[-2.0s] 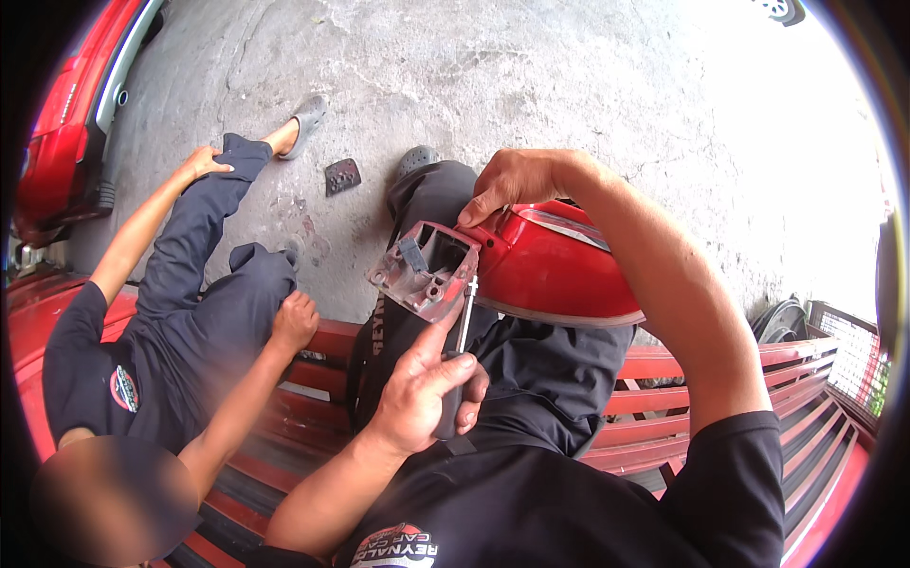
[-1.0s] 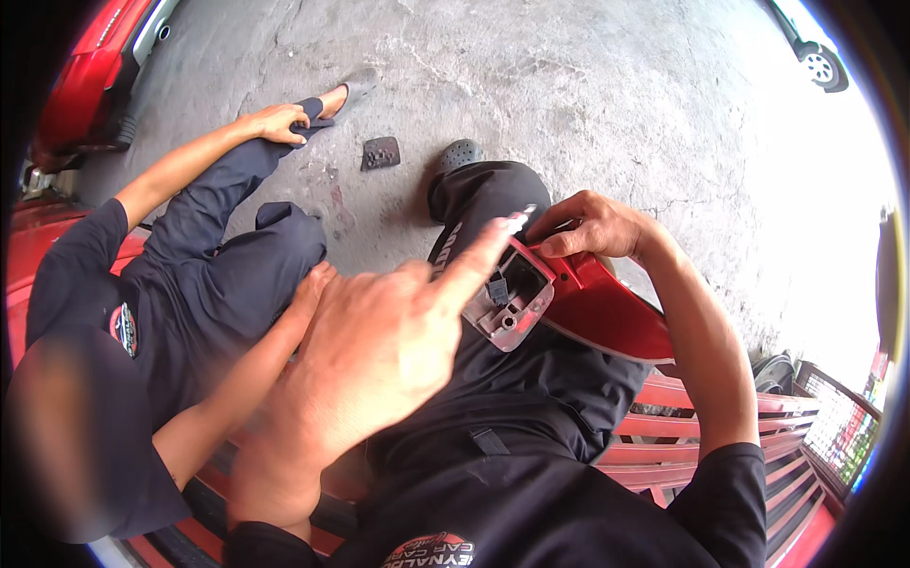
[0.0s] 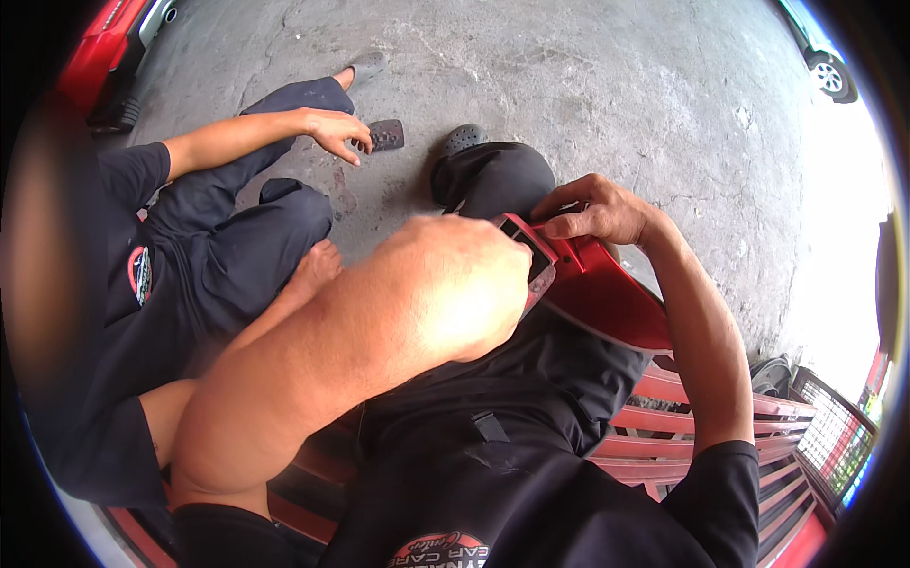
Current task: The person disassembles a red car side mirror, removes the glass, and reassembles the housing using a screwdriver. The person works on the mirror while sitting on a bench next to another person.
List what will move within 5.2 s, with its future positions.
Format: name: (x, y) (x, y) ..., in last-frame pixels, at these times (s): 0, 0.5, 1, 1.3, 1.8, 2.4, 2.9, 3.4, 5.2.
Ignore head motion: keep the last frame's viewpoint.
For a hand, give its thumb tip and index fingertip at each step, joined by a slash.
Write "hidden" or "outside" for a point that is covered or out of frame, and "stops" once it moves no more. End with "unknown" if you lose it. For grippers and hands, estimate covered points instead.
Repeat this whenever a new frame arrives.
red car side mirror: (583, 287) (577, 283) (574, 280) (563, 262) (570, 271) (587, 270) (595, 275) (612, 265) (597, 290)
screwdriver with dark gray handle: (505, 257) (499, 240) (493, 223) (492, 201) (499, 212) (541, 200) (566, 224) (563, 182) (563, 272)
left hand: (478, 294)/(512, 260) (430, 299)/(468, 244) (471, 259)/(503, 172) (476, 231)/(529, 156) (427, 292)/(475, 215) (486, 294)/(526, 212) (504, 280)/(561, 232) (512, 243)/(561, 177) (510, 312)/(545, 273)
right hand: (552, 236)/(541, 219) (542, 240)/(516, 207) (548, 207)/(534, 194) (553, 171)/(539, 146) (544, 240)/(526, 208) (558, 221)/(540, 221) (576, 214)/(590, 222) (634, 301)/(624, 236) (608, 337)/(603, 253)

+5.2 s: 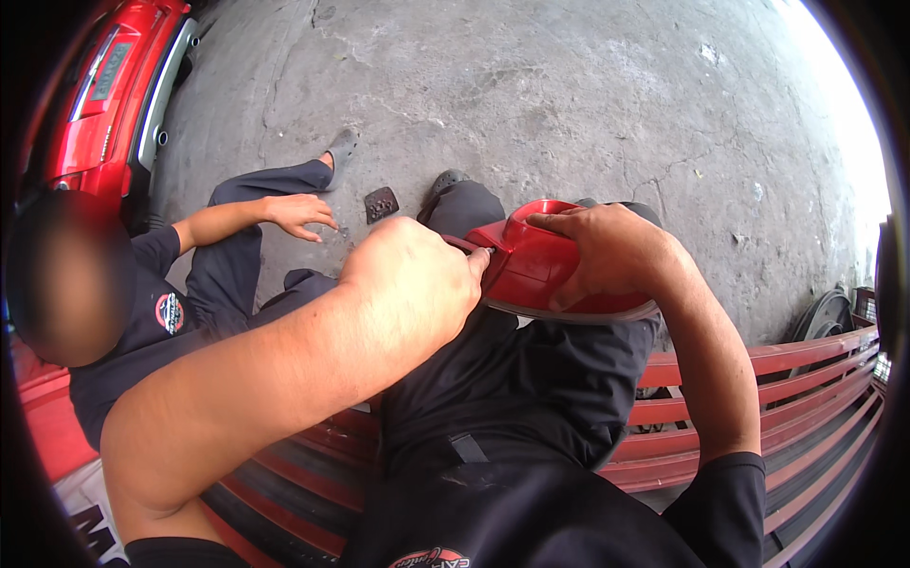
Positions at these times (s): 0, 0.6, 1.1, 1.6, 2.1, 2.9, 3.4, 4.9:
red car side mirror: (543, 264) (536, 258) (535, 252) (510, 229) (536, 238) (529, 239) (521, 237) (521, 237)
screwdriver with dark gray handle: (481, 253) (466, 262) (455, 250) (456, 205) (474, 215) (451, 222) (451, 218) (420, 223)
left hand: (431, 301)/(470, 260) (463, 292)/(477, 259) (432, 273)/(418, 254) (435, 195)/(433, 178) (446, 217)/(443, 196) (431, 222)/(406, 218) (430, 217)/(406, 202) (419, 224)/(385, 208)
right hand: (566, 307)/(543, 227) (565, 300)/(548, 221) (563, 299)/(546, 218) (565, 257)/(546, 218) (570, 274)/(542, 212) (564, 278)/(534, 207) (561, 276)/(529, 206) (556, 275)/(521, 216)

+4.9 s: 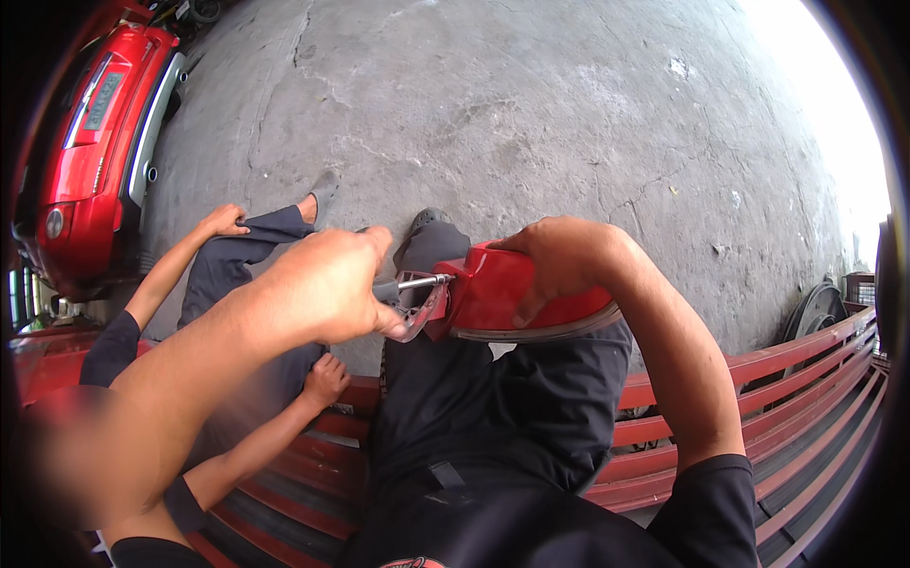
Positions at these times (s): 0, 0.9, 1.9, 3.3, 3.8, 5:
screwdriver with dark gray handle: (398, 287) (392, 279) (394, 279) (316, 285) (315, 282) (320, 257)
left hand: (398, 289)/(365, 272) (390, 282)/(361, 272) (383, 307)/(370, 273) (402, 287)/(400, 265) (404, 289)/(400, 270) (406, 279)/(406, 258)

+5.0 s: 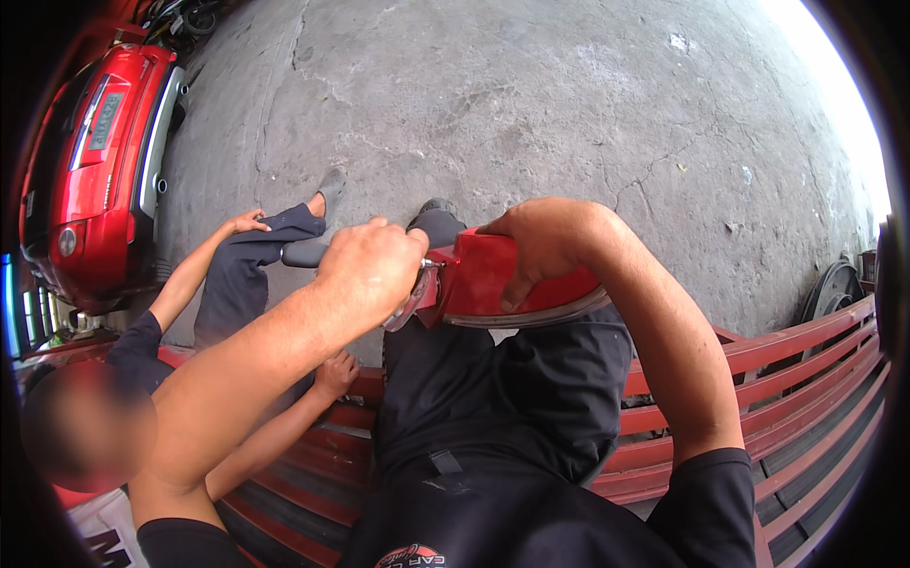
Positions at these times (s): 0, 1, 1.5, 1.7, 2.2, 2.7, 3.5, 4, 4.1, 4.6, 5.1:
screwdriver with dark gray handle: (313, 254) (320, 278) (331, 278) (330, 273) (339, 263) (338, 258) (336, 255) (333, 258) (331, 252) (330, 243) (311, 235)
left hand: (398, 271)/(397, 250) (429, 276)/(420, 265) (440, 273)/(426, 261) (436, 274)/(423, 263) (438, 272)/(428, 256) (434, 275)/(426, 257) (425, 272)/(413, 255) (422, 276)/(412, 259) (423, 279)/(411, 261) (419, 276)/(410, 260) (406, 259)/(390, 246)
right hand: (523, 313)/(485, 249) (515, 308)/(493, 257) (521, 310)/(485, 250) (524, 308)/(487, 251) (517, 307)/(492, 255) (514, 305)/(489, 253) (505, 304)/(478, 257) (504, 307)/(477, 256) (508, 310)/(471, 248) (506, 307)/(465, 242) (505, 308)/(466, 239)

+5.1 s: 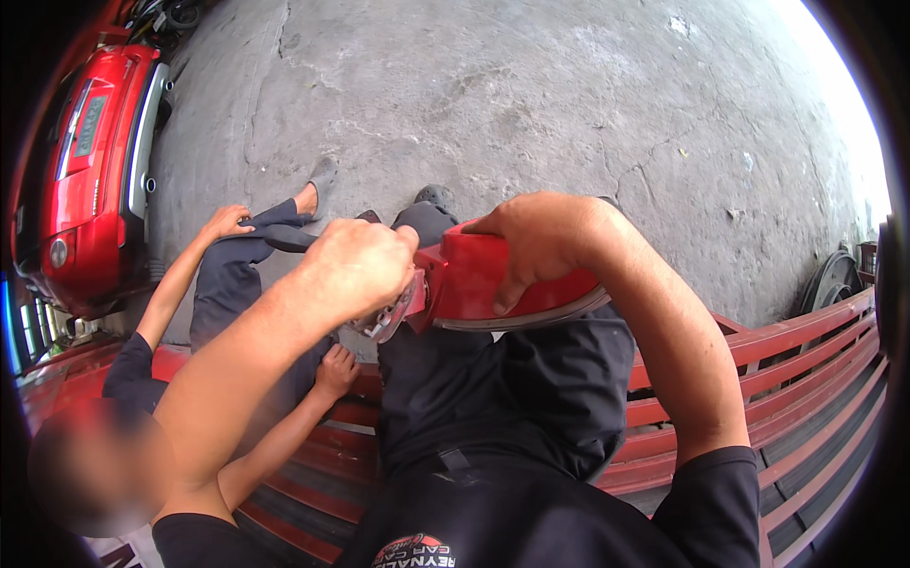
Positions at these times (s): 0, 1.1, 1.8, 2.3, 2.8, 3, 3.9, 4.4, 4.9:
red car side mirror: (483, 278) (473, 274) (493, 260) (516, 256) (487, 274) (483, 268) (485, 270) (465, 284) (494, 288)
screwdriver with dark gray handle: (304, 241) (375, 287) (387, 366) (447, 408) (377, 383) (371, 370) (415, 348) (391, 317) (419, 321)
left hand: (408, 262)/(390, 248) (356, 238)/(358, 248) (360, 313)/(367, 308) (462, 423)/(466, 392) (385, 389)/(382, 360) (379, 374)/(369, 337) (401, 364)/(405, 341) (396, 309)/(406, 326) (428, 319)/(418, 340)
right hand: (515, 315)/(470, 238) (524, 306)/(497, 227) (544, 285)/(513, 228) (562, 278)/(540, 221) (491, 309)/(461, 221) (474, 295)/(463, 223) (490, 283)/(469, 238) (474, 295)/(464, 235) (536, 319)/(533, 225)

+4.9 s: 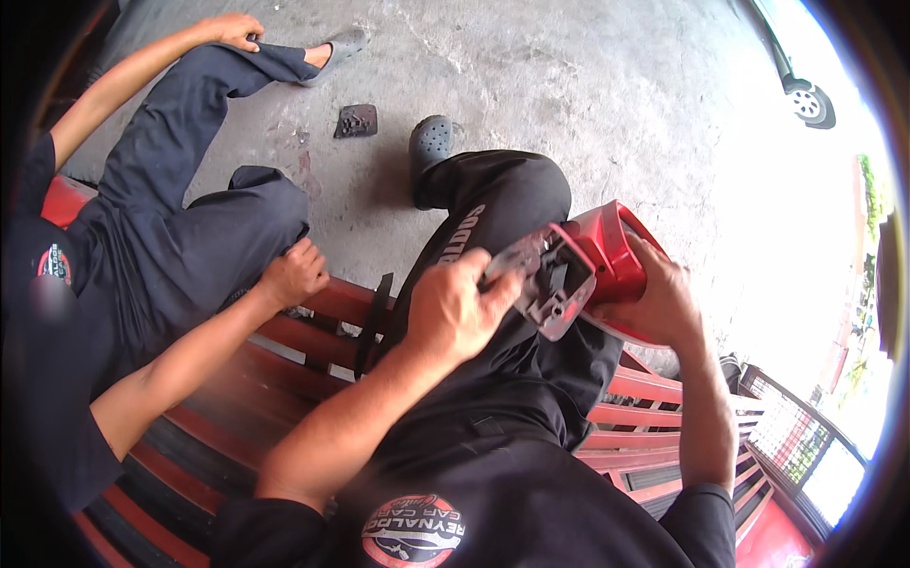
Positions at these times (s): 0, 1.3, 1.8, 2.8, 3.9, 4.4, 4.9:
red car side mirror: (590, 273) (641, 247) (627, 216) (615, 214) (615, 214) (605, 220) (609, 230)
screwdriver with dark gray handle: (500, 270) (617, 175) (473, 160) (514, 190) hidden (509, 194) (496, 204)
left hand: (521, 274)/(482, 288) (613, 202)/(566, 193) (483, 192)/(469, 181) (469, 193)/(473, 164) (531, 223)/(540, 204) (498, 193)/(462, 195) (499, 209)/(475, 202)
right hand: (599, 311)/(624, 235) (628, 275)/(646, 232) (642, 241)/(637, 198) (642, 238)/(639, 201) (635, 236)/(635, 202) (632, 236)/(634, 202) (626, 254)/(635, 215)

